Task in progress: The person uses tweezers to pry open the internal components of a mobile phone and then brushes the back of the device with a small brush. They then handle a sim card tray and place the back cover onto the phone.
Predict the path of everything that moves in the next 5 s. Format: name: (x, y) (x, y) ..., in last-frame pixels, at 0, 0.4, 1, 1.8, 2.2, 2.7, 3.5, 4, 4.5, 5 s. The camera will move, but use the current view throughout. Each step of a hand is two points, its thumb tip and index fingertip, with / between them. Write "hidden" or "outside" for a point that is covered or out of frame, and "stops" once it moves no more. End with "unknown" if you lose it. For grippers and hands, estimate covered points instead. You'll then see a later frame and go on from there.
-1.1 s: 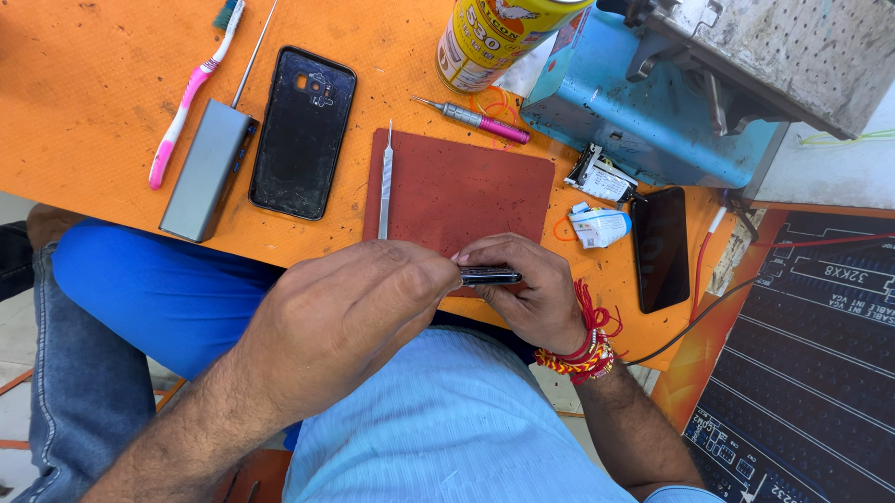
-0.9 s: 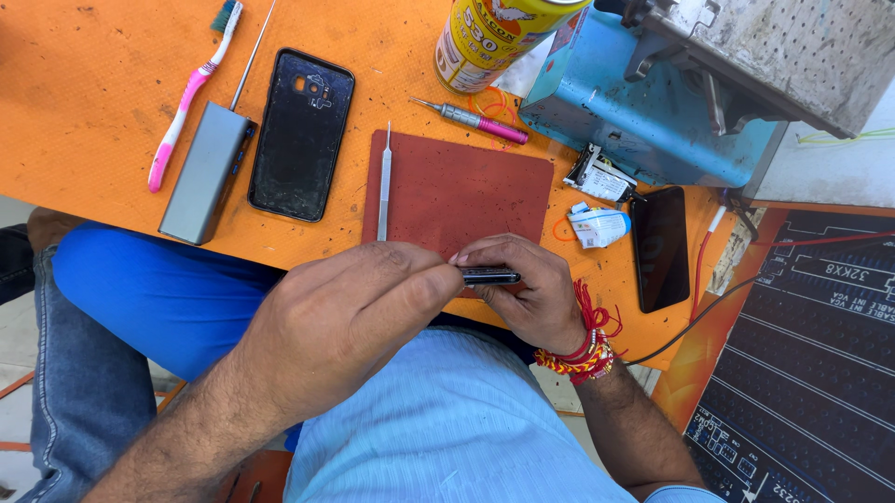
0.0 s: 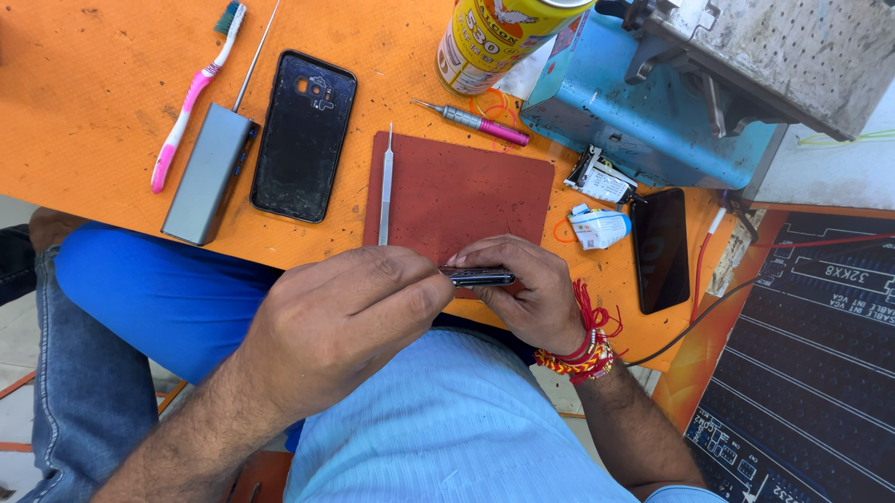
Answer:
black smartphone with exposed back: (471, 278) (471, 280) (471, 280) (469, 265) (482, 237) (469, 218) (467, 230) stops
black phone case with back cover: (303, 136) (303, 136) (303, 136) (303, 136) (303, 136) (303, 136) (303, 136) (326, 148) (324, 146) (413, 180)
left hand: (432, 313)/(442, 285) (429, 315)/(442, 287) (424, 322)/(436, 295) (427, 298)/(420, 272) (371, 269)/(359, 261) (353, 264)/(340, 253) (320, 218)/(247, 168) (332, 219)/(292, 171) (324, 210)/(298, 178) (418, 279)/(410, 257)
right hand: (465, 283)/(464, 263) (463, 285)/(464, 265) (467, 282)/(463, 264) (464, 279)/(466, 259) (484, 254)/(477, 218) (492, 224)/(475, 206) (485, 270)/(495, 238) (447, 280)/(461, 263) (397, 239)/(402, 179) (515, 153)/(419, 113)

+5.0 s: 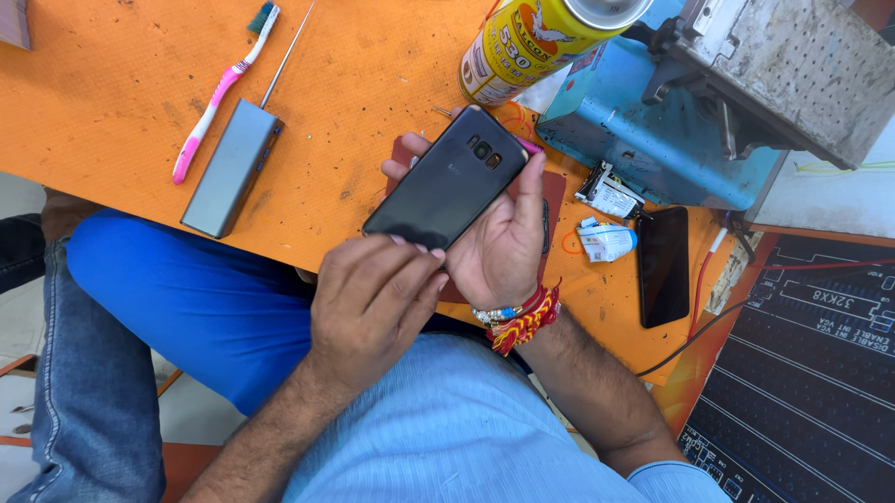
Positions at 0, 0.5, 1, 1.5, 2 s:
black phone case with back cover: (445, 182) (437, 206) (427, 224) (418, 243) (404, 262)
left hand: (442, 279)/(439, 256) (442, 280)/(455, 185) (429, 300)/(432, 182) (423, 292)/(419, 205) (396, 276)/(433, 204)
right hand: (543, 161)/(451, 117) (518, 176)/(435, 142) (503, 183)/(421, 166) (460, 206)/(468, 168) (471, 204)/(474, 178)

